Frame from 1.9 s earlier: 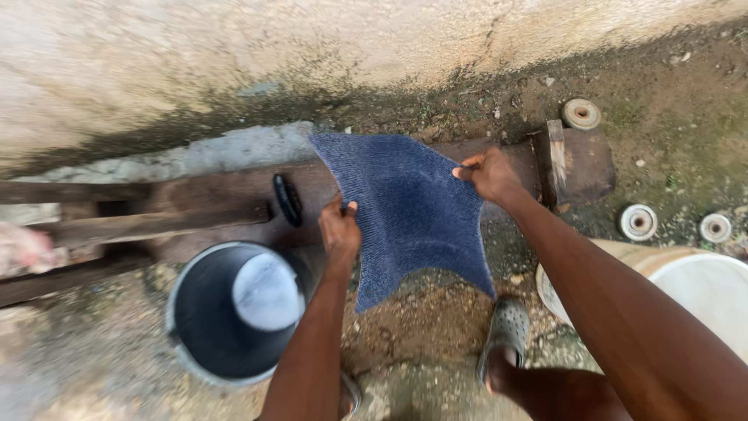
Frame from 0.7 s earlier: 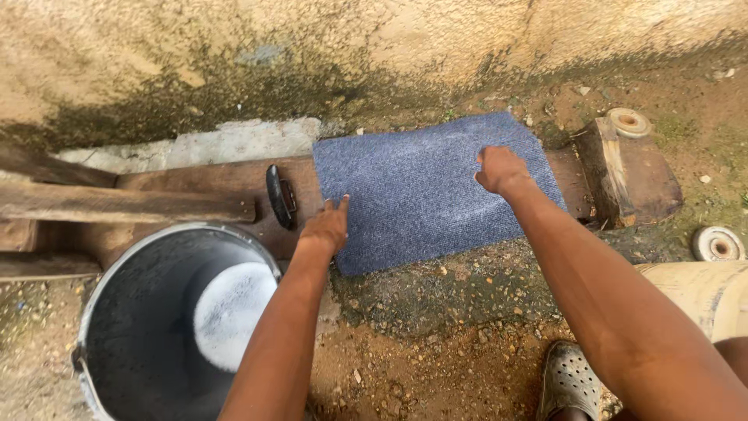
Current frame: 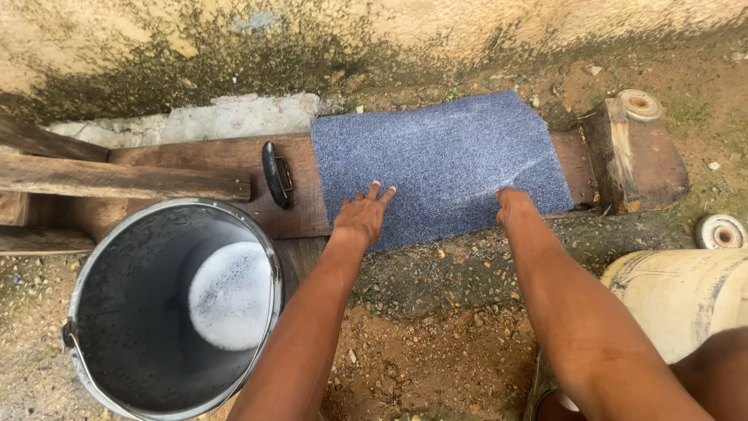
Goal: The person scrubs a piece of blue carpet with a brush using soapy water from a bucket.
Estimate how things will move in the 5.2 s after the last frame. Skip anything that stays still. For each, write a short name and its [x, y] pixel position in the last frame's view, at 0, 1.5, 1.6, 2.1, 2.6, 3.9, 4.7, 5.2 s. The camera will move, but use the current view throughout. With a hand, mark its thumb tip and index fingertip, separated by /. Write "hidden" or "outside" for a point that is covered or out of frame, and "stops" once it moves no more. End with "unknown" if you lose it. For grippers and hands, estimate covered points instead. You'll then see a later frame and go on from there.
black scrubbing brush: [276, 174] [276, 174] [276, 174] [300, 153] [292, 141] [214, 280] [270, 256] [262, 306]
left hand: [365, 220]/[392, 186] [254, 246]/[255, 178] [268, 244]/[264, 191] [250, 222]/[255, 206] [247, 219]/[254, 211] [198, 325]/[185, 302] [180, 304]/[185, 299] [179, 264]/[188, 261]
right hand: [500, 187]/[502, 199] [324, 148]/[332, 148] [323, 154]/[330, 155] [337, 163]/[341, 153] [343, 143]/[339, 142] [255, 246]/[241, 212] [296, 255]/[290, 252] [301, 289]/[291, 277]

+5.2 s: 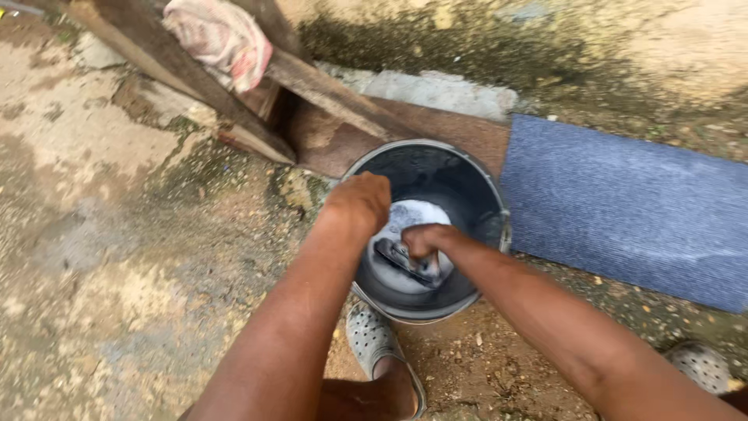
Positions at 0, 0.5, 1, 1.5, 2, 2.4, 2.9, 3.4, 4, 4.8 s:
blue carpet piece: [631, 210] [631, 210] [631, 210] [631, 192] [671, 213] [628, 207] [466, 305] [401, 419] [386, 343] [403, 319]
black scrubbing brush: [407, 262] [595, 128] [602, 139] [590, 141] [622, 126] [632, 98] [488, 165] [411, 226] [396, 298] [448, 207]
left hand: [375, 199]/[376, 200] [496, 143]/[502, 120] [502, 189]/[499, 166] [528, 186]/[500, 176] [590, 128]/[583, 111] [574, 88]/[550, 69] [356, 253]/[343, 245] [372, 317]/[352, 267] [359, 298]/[354, 259] [355, 293]/[340, 273]
right hand: [416, 264]/[407, 250] [572, 132]/[576, 125] [584, 150]/[599, 143] [569, 155]/[578, 153] [600, 123]/[611, 135] [609, 67]/[615, 84] [454, 126]/[489, 136] [398, 204]/[424, 198] [392, 274]/[391, 265] [445, 218]/[449, 209]

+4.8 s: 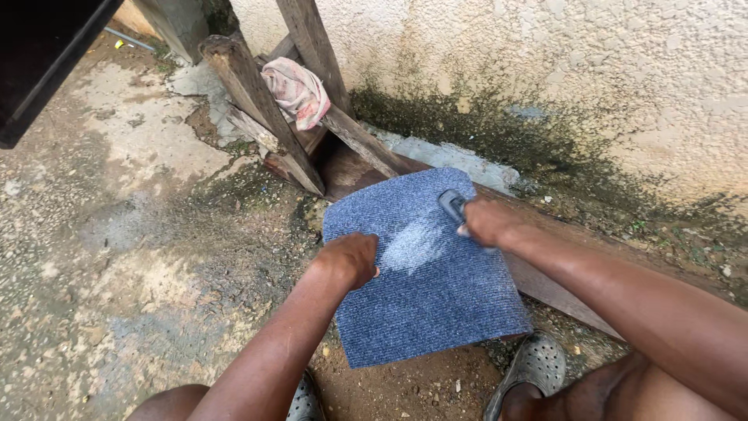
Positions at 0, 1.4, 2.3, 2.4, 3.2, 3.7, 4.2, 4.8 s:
black scrubbing brush: [463, 215] [429, 223] [420, 259] [426, 235] [432, 233] [430, 243] [441, 228] [423, 252]
left hand: [376, 271]/[366, 255] [373, 264]/[376, 241] [383, 259]/[381, 245] [376, 253]/[377, 246] [370, 253]/[376, 251] [375, 262]/[373, 259] [378, 264]/[380, 252] [373, 247]/[379, 243]
right hand: [456, 234]/[460, 229] [443, 233]/[445, 232] [430, 274]/[437, 259] [440, 241]/[445, 235] [448, 253]/[448, 245] [442, 258]/[447, 254] [453, 248]/[451, 240] [438, 263]/[440, 260]

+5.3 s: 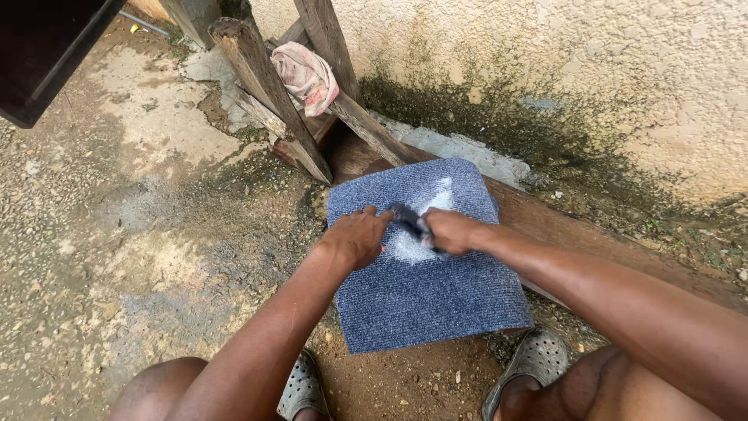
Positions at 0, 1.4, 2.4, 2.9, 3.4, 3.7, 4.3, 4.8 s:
black scrubbing brush: [418, 228] [444, 218] [411, 259] [445, 194] [455, 199] [451, 250] [462, 218] [455, 213]
left hand: [373, 235]/[390, 215] [387, 260]/[382, 239] [374, 273]/[379, 254] [384, 245]/[396, 202] [377, 259]/[375, 241] [376, 256]/[377, 236] [376, 259]/[377, 234] [375, 255]/[373, 242]
right hand: [436, 233]/[430, 228] [456, 234]/[457, 233] [407, 275]/[415, 240] [438, 220]/[456, 197] [458, 216]/[460, 211] [445, 248]/[446, 240] [451, 221]/[456, 218] [449, 227]/[442, 224]

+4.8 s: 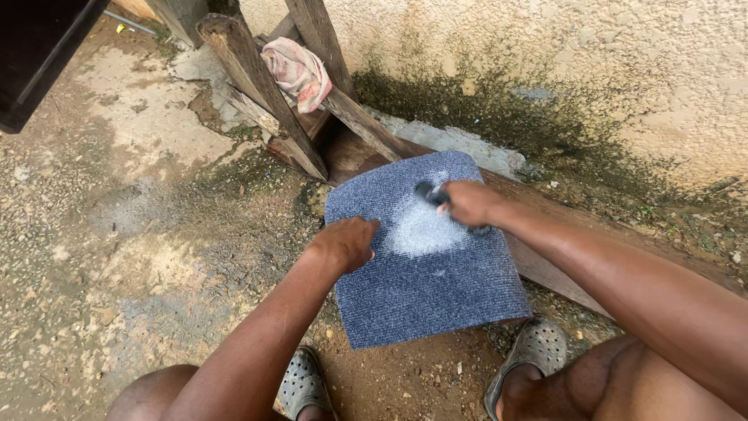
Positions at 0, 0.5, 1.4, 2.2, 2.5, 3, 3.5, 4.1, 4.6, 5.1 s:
black scrubbing brush: [450, 206] [446, 203] [419, 233] [450, 218] [452, 207] [465, 210] [453, 207] [433, 202] [434, 199] [420, 214]
right hand: [445, 220]/[438, 217] [447, 205]/[443, 204] [421, 240]/[418, 236] [456, 219]/[448, 213] [446, 209]/[455, 215] [447, 221]/[457, 219] [444, 208]/[451, 214] [428, 206]/[430, 201] [441, 207]/[435, 198] [434, 217]/[420, 202]

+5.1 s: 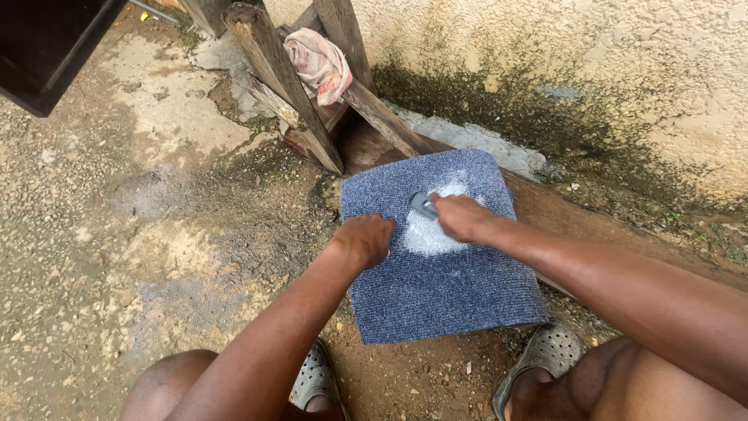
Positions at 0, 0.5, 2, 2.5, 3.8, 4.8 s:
black scrubbing brush: [437, 214] [445, 196] [451, 198] [454, 193] [428, 233] [437, 228]
left hand: [384, 249]/[381, 238] [384, 247]/[381, 239] [383, 249]/[380, 233] [382, 250]/[374, 238] [376, 243]/[374, 247] [377, 244]/[371, 252]
right hand: [451, 218]/[438, 201] [459, 205]/[444, 188] [454, 206]/[451, 205] [459, 201]/[452, 198] [425, 236]/[423, 235] [434, 229]/[432, 226]

